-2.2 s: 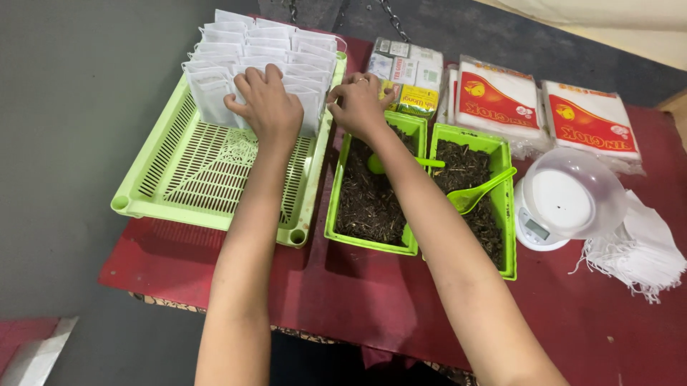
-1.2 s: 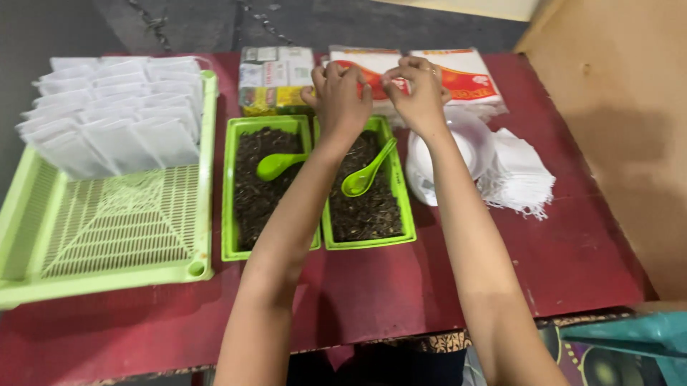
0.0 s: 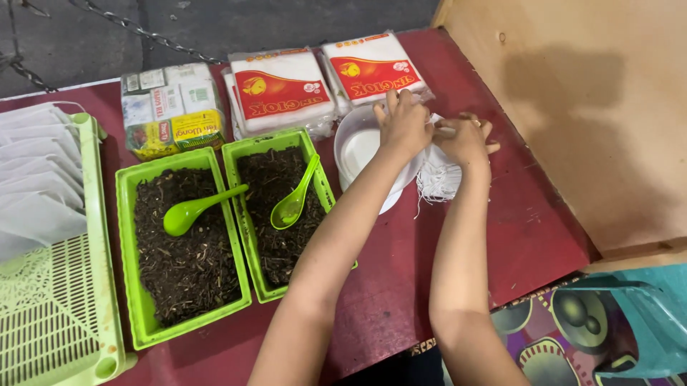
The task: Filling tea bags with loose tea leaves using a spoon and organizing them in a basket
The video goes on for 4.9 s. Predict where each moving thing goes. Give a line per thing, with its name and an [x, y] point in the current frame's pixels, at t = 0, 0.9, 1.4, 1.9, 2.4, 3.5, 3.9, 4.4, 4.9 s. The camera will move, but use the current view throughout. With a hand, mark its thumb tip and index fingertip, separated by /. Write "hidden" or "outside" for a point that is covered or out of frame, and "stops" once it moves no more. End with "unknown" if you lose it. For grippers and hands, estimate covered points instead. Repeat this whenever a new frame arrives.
white drawstring tea bag: [438, 159] [440, 141] [347, 112] [192, 150] [199, 175] [195, 224] [198, 227] [206, 219] [201, 221]
left hand: [431, 128]/[426, 122] [429, 122]/[428, 120] [338, 104]/[337, 93] [188, 145]/[179, 131] [185, 168]/[179, 159] [192, 197]/[194, 190] [183, 206]/[183, 196] [200, 200]/[183, 193] [201, 198]/[199, 194]
right hand: [433, 137]/[434, 125] [437, 118]/[437, 112] [352, 115]/[347, 91] [265, 162]/[215, 136] [251, 185]/[220, 162] [226, 191]/[224, 184] [226, 192]/[232, 185] [220, 192]/[233, 182] [212, 192]/[221, 188]

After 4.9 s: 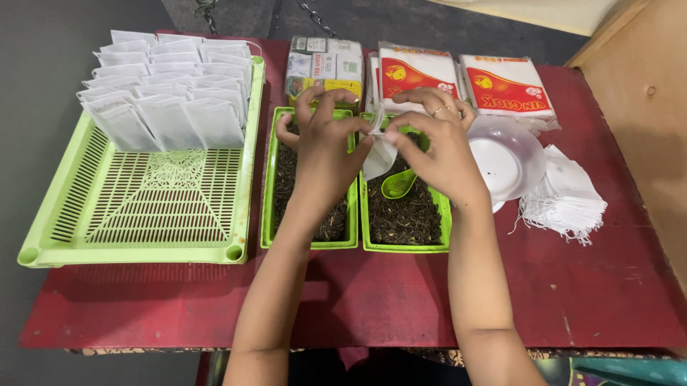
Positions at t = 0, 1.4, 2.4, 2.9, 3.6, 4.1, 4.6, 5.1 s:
white drawstring tea bag: [379, 152] [381, 133] [377, 144] [389, 133] [382, 114] [386, 131] [386, 135] [380, 140]
left hand: [365, 140]/[368, 136] [364, 135]/[360, 115] [381, 135]/[372, 128] [381, 145]/[369, 130] [365, 125]/[359, 127] [365, 138]/[364, 134] [385, 152]/[373, 142] [385, 171]/[375, 124]
right hand: [385, 135]/[390, 136] [399, 125]/[401, 122] [388, 132]/[389, 128] [400, 119]/[401, 118] [390, 133]/[394, 121] [401, 126]/[404, 112] [409, 126]/[408, 120] [405, 130]/[406, 124]

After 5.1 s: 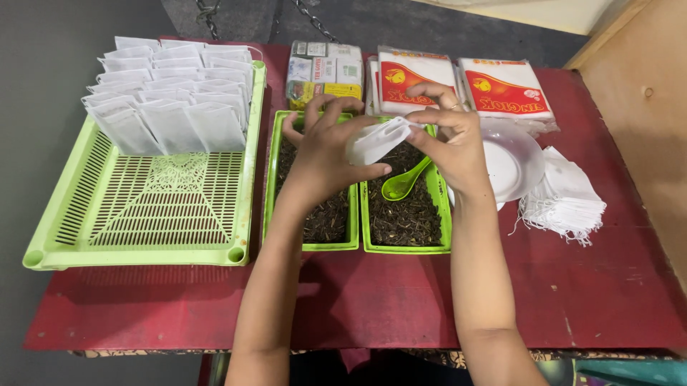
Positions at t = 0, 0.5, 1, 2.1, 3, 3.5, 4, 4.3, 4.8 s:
white drawstring tea bag: [379, 142] [376, 145] [379, 144] [368, 141] stops
green plastic spoon: [408, 179] [408, 179] [408, 179] [408, 179] [407, 174] [400, 175] [408, 158] [413, 123] [408, 127]
left hand: [385, 172]/[375, 126] [384, 171]/[379, 126] [370, 159]/[374, 135] [346, 144]/[351, 139] [330, 148]/[341, 136] [331, 148]/[339, 136] [331, 150]/[339, 136] stops
right hand: [404, 131]/[405, 125] [396, 140]/[399, 131] [397, 142]/[399, 130] [426, 159]/[427, 131] [436, 159]/[434, 152] [408, 158]/[406, 152] [419, 143]/[423, 141] [427, 120]/[430, 116] [433, 131]/[433, 125]

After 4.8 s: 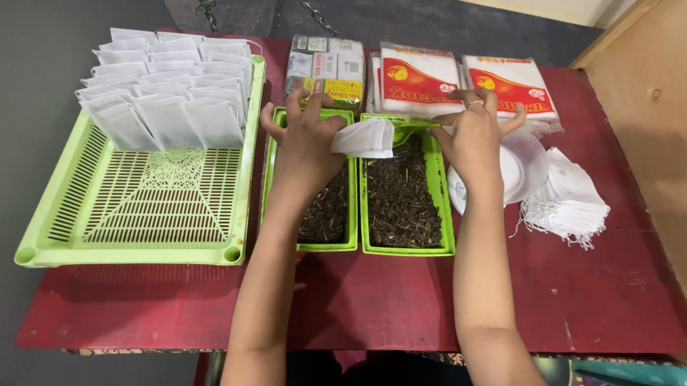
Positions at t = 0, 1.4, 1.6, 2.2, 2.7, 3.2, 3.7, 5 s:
white drawstring tea bag: [365, 138] [369, 142] [369, 141] [370, 141] [371, 145] [370, 147] [371, 150] [384, 153]
green plastic spoon: [411, 128] [411, 147] [416, 135] [418, 121] [415, 132] [423, 163] [425, 163] [426, 122]
left hand: [328, 154]/[340, 133] [328, 157]/[341, 137] [331, 156]/[341, 138] [332, 155]/[342, 139] [333, 158]/[344, 144] [332, 160]/[342, 144] [331, 163]/[342, 148] [383, 177]/[363, 165]
right hand: [436, 131]/[436, 125] [436, 149]/[434, 140] [439, 137]/[439, 134] [441, 125]/[438, 120] [425, 144]/[425, 142] [443, 151]/[441, 149] [456, 139]/[456, 137] [484, 134]/[475, 121]

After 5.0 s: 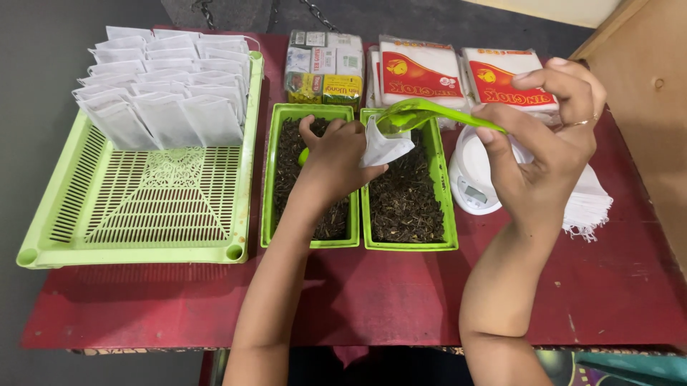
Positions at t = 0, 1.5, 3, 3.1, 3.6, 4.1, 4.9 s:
white drawstring tea bag: [384, 146] [394, 133] [414, 104] [419, 108] [419, 90] [411, 99] [402, 128]
green plastic spoon: [427, 112] [408, 158] [422, 158] stops
left hand: [384, 170]/[364, 159] [376, 163]/[369, 144] [392, 145]/[381, 135] [390, 146]/[384, 132] [388, 127]/[383, 127] [394, 144]/[376, 134] [397, 159]/[381, 128]
right hand: [487, 123]/[477, 109] [403, 164]/[411, 146] [405, 140]/[399, 130] [402, 149]/[396, 128] [401, 146]/[400, 133] [410, 144]/[407, 137] [417, 127]/[437, 126]

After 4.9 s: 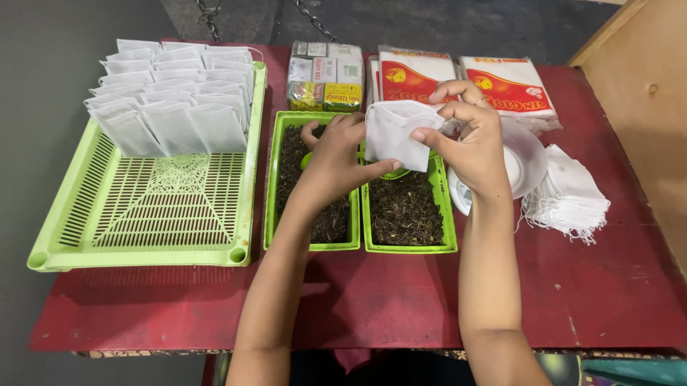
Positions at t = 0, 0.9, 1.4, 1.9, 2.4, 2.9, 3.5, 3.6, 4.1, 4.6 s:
white drawstring tea bag: [399, 134] [397, 145] [395, 157] [401, 150] [394, 148] [388, 152] [389, 152] [391, 152] [393, 140] [388, 138]
left hand: [395, 164]/[379, 134] [385, 150]/[388, 130] [389, 159]/[393, 132] [396, 147]/[387, 129] [381, 131]/[377, 127] [382, 134]/[379, 130] [405, 174]/[399, 141] [403, 173]/[394, 141] [379, 167]/[373, 147] [365, 160]/[363, 140]
right hand: [414, 133]/[434, 132] [423, 139]/[398, 115] [408, 145]/[402, 134] [407, 131]/[410, 124] [414, 130]/[421, 123] [402, 137]/[407, 130] [405, 139]/[409, 133] [409, 140]/[414, 133] [425, 131]/[424, 113] [429, 160]/[438, 150]

